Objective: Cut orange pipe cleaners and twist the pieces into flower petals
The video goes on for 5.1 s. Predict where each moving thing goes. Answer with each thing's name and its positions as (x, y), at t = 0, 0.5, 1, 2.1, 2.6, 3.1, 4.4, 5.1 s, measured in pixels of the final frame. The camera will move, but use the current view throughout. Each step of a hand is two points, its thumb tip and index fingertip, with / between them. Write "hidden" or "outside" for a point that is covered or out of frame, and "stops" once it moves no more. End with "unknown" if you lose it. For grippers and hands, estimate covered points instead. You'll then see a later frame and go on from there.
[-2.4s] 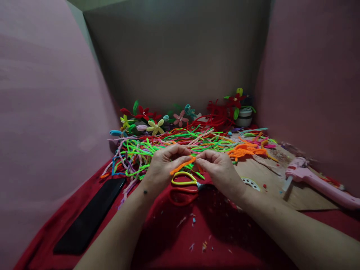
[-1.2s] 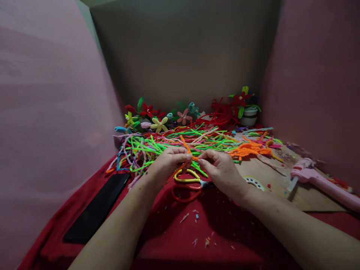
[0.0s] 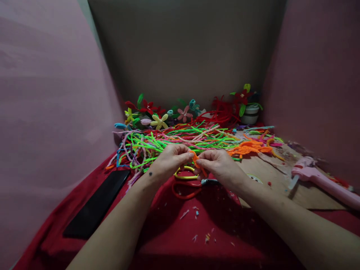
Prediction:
orange pipe cleaner: (195, 158) (194, 159) (196, 162) (200, 154) (201, 154) (202, 158) (204, 154) (204, 150)
left hand: (195, 157)/(193, 161) (191, 163)/(190, 161) (197, 157)/(195, 162) (204, 154)/(195, 154) (202, 158)/(197, 161) (206, 163)/(201, 167) (211, 169)/(207, 165) (204, 157)/(202, 163)
right hand: (196, 162)/(198, 169) (198, 162)/(199, 170) (197, 165)/(197, 172) (200, 159)/(203, 163) (201, 161)/(206, 166) (204, 162)/(208, 166) (203, 151)/(207, 157) (204, 150)/(205, 155)

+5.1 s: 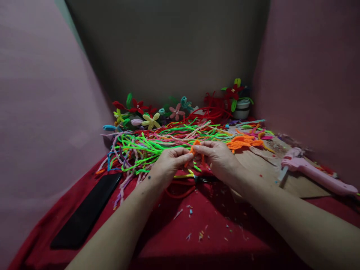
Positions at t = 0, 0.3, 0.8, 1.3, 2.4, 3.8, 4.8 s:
orange pipe cleaner: (195, 149) (188, 143) (190, 142) (190, 142) (190, 147) (195, 150) (193, 151)
left hand: (195, 155)/(193, 161) (188, 151)/(186, 158) (191, 154)/(190, 154) (191, 156)/(191, 153) (193, 157)/(195, 155) (195, 159)/(195, 165) (195, 155)/(190, 158)
right hand: (195, 148)/(196, 153) (192, 155)/(193, 160) (194, 146)/(197, 147) (195, 147)/(196, 148) (191, 153)/(193, 158) (195, 157)/(194, 155) (194, 147)/(195, 153)

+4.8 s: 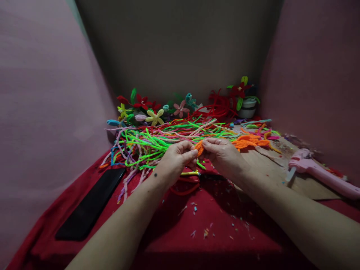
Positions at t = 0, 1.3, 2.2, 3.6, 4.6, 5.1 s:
orange pipe cleaner: (199, 148) (200, 149) (200, 150) (201, 145) (203, 143) (204, 142)
left hand: (201, 152)/(196, 155) (201, 152)/(197, 159) (200, 156)/(197, 160) (197, 150)/(194, 152) (199, 156)/(198, 162) (199, 156)/(204, 152)
right hand: (201, 143)/(201, 150) (203, 142)/(204, 147) (200, 143)/(202, 150) (195, 150)/(198, 152) (199, 149)/(200, 150) (200, 146)/(203, 148)

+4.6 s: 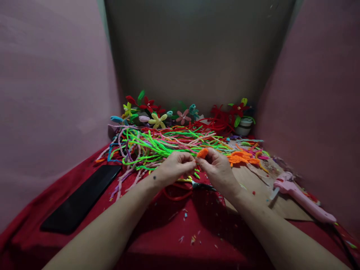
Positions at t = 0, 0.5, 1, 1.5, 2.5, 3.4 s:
orange pipe cleaner: (202, 154) (203, 153) (203, 154) (201, 153) (198, 156) (234, 147)
left hand: (196, 166)/(195, 171) (196, 165)/(201, 162) (197, 165)/(195, 170) (202, 166)/(200, 175) (198, 163)/(196, 169) (233, 149)/(227, 155)
right hand: (197, 159)/(199, 160) (198, 156)/(201, 158) (198, 157)/(201, 159) (198, 156)/(202, 159) (200, 151)/(201, 158) (184, 173)/(180, 167)

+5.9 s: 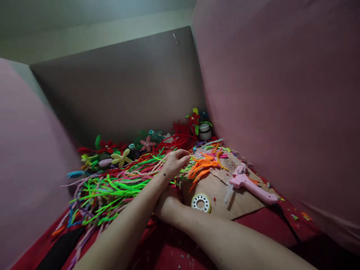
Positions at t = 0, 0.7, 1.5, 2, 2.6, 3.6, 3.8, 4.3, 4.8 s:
orange pipe cleaner: hidden hidden hidden hidden hidden (157, 146) (160, 156) (156, 170) (156, 174)
left hand: (193, 157)/(192, 157) (138, 168)/(142, 167) (147, 178)/(148, 177) (146, 182)/(150, 182) (147, 191)/(150, 185) (140, 174)/(146, 169) (137, 176)/(148, 168) (132, 170)/(138, 175) (123, 169)/(124, 169)
right hand: (154, 203)/(152, 202) (147, 214)/(146, 214) (146, 215)/(147, 219) (139, 203)/(141, 211) (152, 172)/(150, 174) (155, 145)/(156, 143) (161, 158)/(163, 155) (178, 155)/(176, 155) (178, 155)/(179, 157)

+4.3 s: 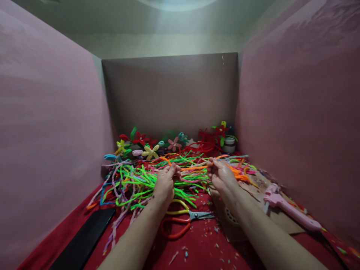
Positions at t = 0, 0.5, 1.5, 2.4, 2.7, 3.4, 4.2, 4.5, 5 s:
orange pipe cleaner: (194, 168) (194, 171) (192, 178) (190, 181) (192, 173) (183, 169) (184, 171) (181, 174) (176, 175)
left hand: (176, 163)/(178, 169) (164, 160)/(167, 161) (185, 171)/(188, 166) (193, 174)/(191, 177) (197, 178)/(195, 184) (189, 171)/(187, 173) (192, 172)/(187, 176) (186, 170)/(181, 176) (177, 166)/(173, 170)
right hand: (213, 159)/(213, 159) (214, 159)/(217, 160) (216, 162)/(216, 161) (191, 181)/(191, 186) (193, 191)/(190, 195) (192, 180)/(188, 182) (189, 186)/(189, 186) (186, 187)/(188, 193) (185, 192)/(187, 201)

